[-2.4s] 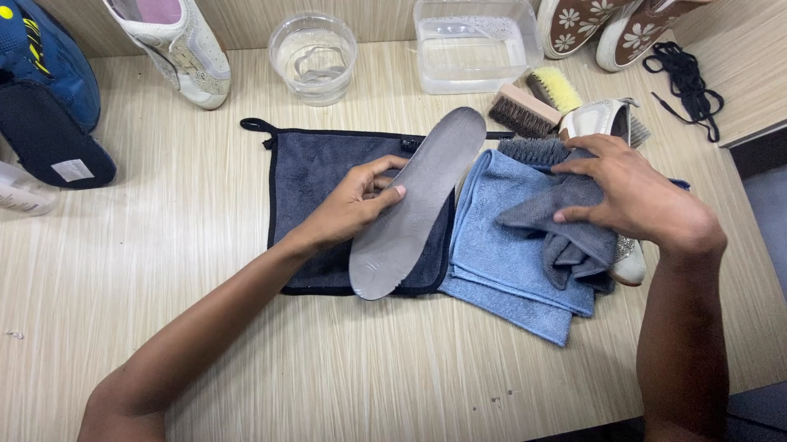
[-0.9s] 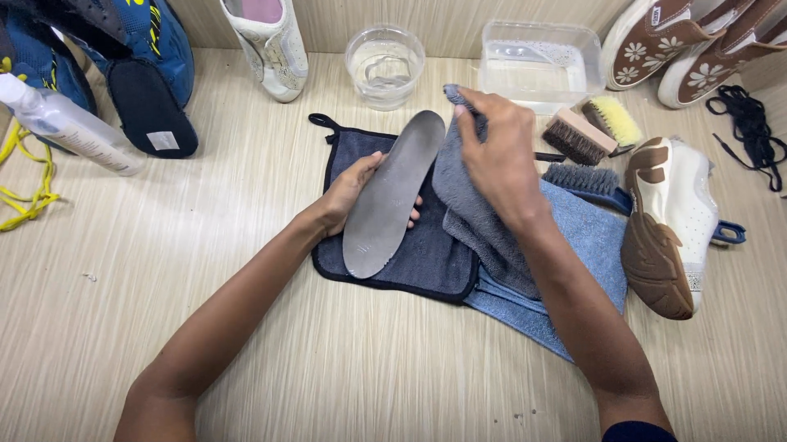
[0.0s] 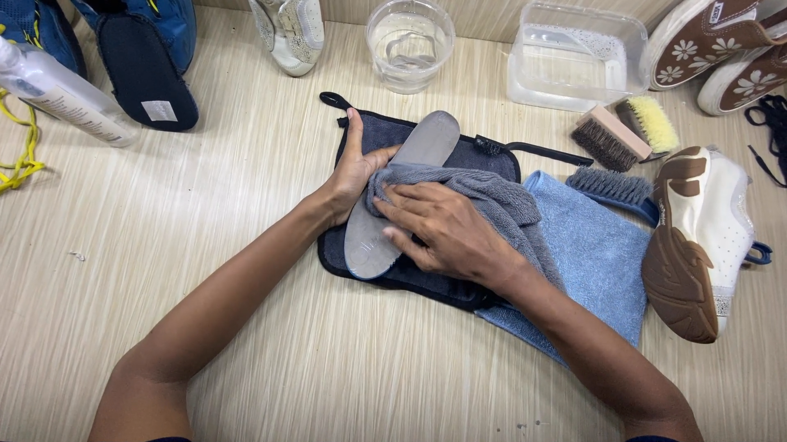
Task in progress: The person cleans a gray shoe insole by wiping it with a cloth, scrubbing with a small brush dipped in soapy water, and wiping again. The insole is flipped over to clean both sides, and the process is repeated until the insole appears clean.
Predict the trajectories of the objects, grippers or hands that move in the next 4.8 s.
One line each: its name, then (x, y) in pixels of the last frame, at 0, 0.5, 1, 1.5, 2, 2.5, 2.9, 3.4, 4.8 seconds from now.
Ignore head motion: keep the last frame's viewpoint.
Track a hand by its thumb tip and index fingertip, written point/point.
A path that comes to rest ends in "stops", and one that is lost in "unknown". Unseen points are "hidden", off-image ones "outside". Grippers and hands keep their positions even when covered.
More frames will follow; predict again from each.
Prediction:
gray shoe insole: (396, 193) (399, 193) (401, 192) (403, 189) (401, 192) (404, 190) (407, 165) (404, 168) (423, 177)
gray microfiber cloth: (482, 211) (495, 187) (508, 196) (503, 196) (518, 200) (502, 224) (487, 246) (501, 242) (512, 218)
left hand: (351, 108)/(425, 147) (367, 113)/(432, 156) (364, 114)/(436, 159) (373, 112)/(439, 159) (387, 112)/(442, 159) (373, 108)/(440, 147) (369, 105)/(431, 132) (355, 109)/(420, 127) (417, 143)/(452, 143)
right hand: (384, 232)/(374, 208) (415, 181)/(406, 152) (445, 154)/(447, 122) (511, 132)/(504, 119) (466, 159)/(450, 135) (445, 207)/(416, 176) (399, 253)/(379, 234) (457, 225)/(444, 238) (471, 148)/(474, 139)

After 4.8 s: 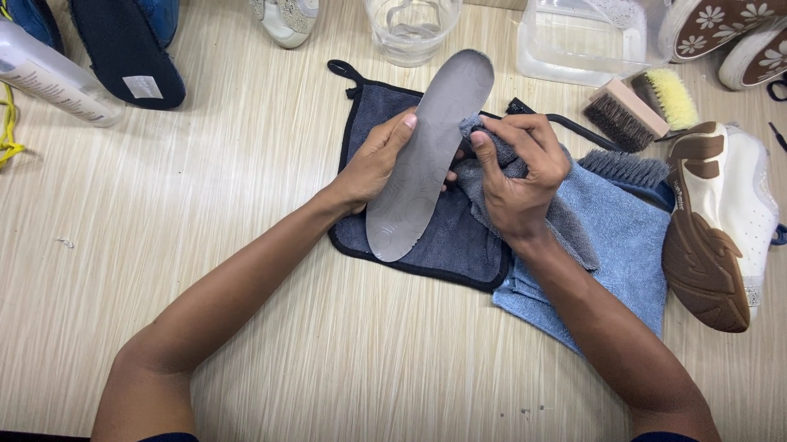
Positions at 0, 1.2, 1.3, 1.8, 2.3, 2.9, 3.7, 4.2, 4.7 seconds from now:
gray shoe insole: (427, 156) (411, 163) (412, 165) (412, 167) (410, 190) (409, 190) (415, 197) stops
gray microfiber cloth: (531, 203) (606, 208) stops
small black long-handled brush: (563, 120) (563, 120) (563, 120) (589, 61) (638, 12) (632, 2) (508, 114) (514, 114) (487, 120)
left hand: (421, 119)/(459, 118) (425, 139)/(421, 82) (439, 161)/(431, 94) (440, 179)/(432, 115) (444, 173)/(431, 113) (444, 171)/(429, 110) (444, 172)/(424, 115) (443, 173)/(414, 114) (445, 175)/(416, 115)
right hand: (480, 124)/(483, 114) (589, 151)/(600, 95) (584, 100)/(589, 76) (586, 50)/(589, 49) (620, 20)/(614, 5) outside (471, 106)/(475, 102) (480, 100)/(483, 102) (448, 105)/(463, 110)

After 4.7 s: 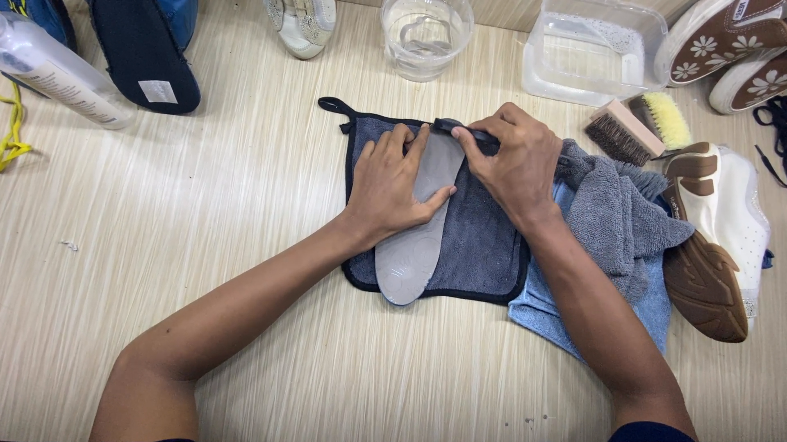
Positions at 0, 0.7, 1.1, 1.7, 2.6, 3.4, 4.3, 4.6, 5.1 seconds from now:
small black long-handled brush: (497, 139) (516, 131) (492, 148) (514, 134) (500, 102) (527, 91) (503, 97) (493, 102) (492, 106)
right hand: (459, 123)/(473, 128) (476, 115)/(484, 118) (457, 134)/(465, 137) (478, 116)/(486, 122) (464, 125)/(452, 121) (486, 112)/(478, 109) (458, 124)/(452, 119) (454, 126)/(444, 124) (448, 131)/(450, 132)

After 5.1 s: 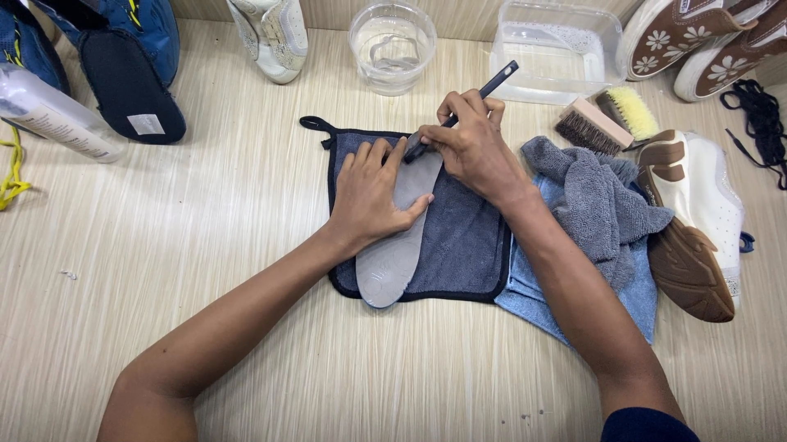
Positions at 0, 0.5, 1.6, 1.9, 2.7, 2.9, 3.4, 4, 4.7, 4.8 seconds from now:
small black long-handled brush: (461, 112) (478, 109) (478, 99) (478, 94) (601, 67) stops
right hand: (423, 139)/(425, 140) (436, 134)/(440, 138) (438, 119)/(433, 119) (440, 115)/(434, 115) (576, 52)/(572, 42) (577, 56)/(565, 50) (571, 56)/(561, 49) (572, 61)/(560, 54) (577, 58)/(563, 52) (577, 56)/(564, 52)

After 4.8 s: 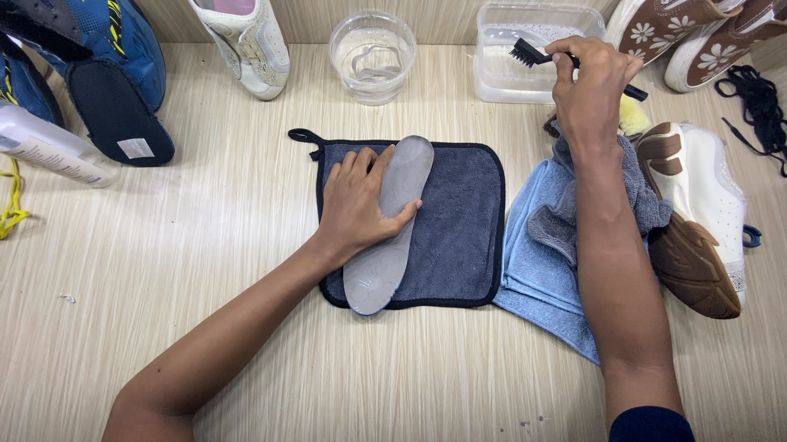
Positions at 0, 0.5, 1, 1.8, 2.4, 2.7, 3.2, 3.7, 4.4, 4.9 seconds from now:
small black long-handled brush: (579, 66) (579, 66) (579, 69) (580, 71) (580, 70) (579, 66) (557, 71) (507, 86) (478, 121) (471, 125)
right hand: (560, 56)/(546, 53) (560, 57)/(543, 54) (559, 58)/(534, 55) (567, 69)/(533, 59) (564, 63)/(535, 57) (560, 54)/(534, 55) (537, 60)/(511, 65) (452, 102)/(460, 94) (431, 131)/(433, 129) (420, 134)/(425, 135)

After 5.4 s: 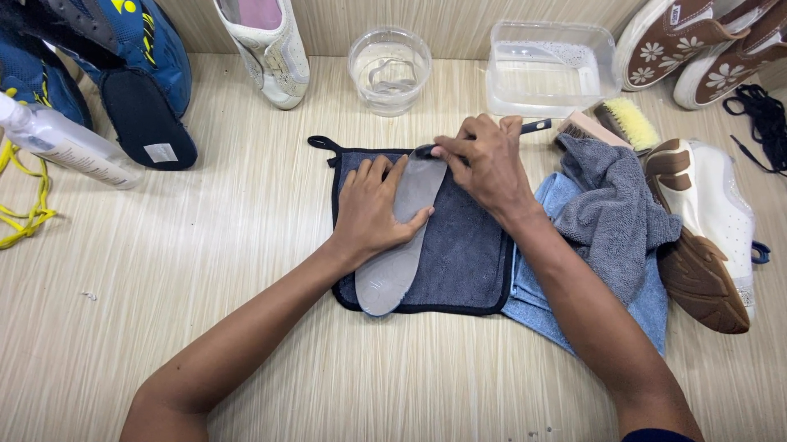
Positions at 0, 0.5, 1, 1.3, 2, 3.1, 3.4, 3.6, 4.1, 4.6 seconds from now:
small black long-handled brush: (483, 138) (491, 132) (472, 139) (479, 135) (479, 150) (469, 157) (467, 154) (484, 132) (497, 136) (499, 145)
left hand: (430, 212)/(403, 161) (429, 213)/(401, 160) (429, 214)/(403, 161) (430, 214)/(405, 159) (427, 211)/(406, 160) (399, 184)/(410, 164) (399, 184)/(411, 158) (400, 184)/(412, 156) (398, 186)/(411, 156) (400, 178)/(408, 154)
right hand: (434, 145)/(438, 146) (441, 137)/(445, 138) (428, 156)/(428, 156) (435, 151)/(435, 151) (433, 176)/(440, 181) (417, 170)/(428, 174) (421, 170)/(445, 155) (426, 150)/(460, 140) (443, 145)/(476, 144) (498, 137)/(508, 128)

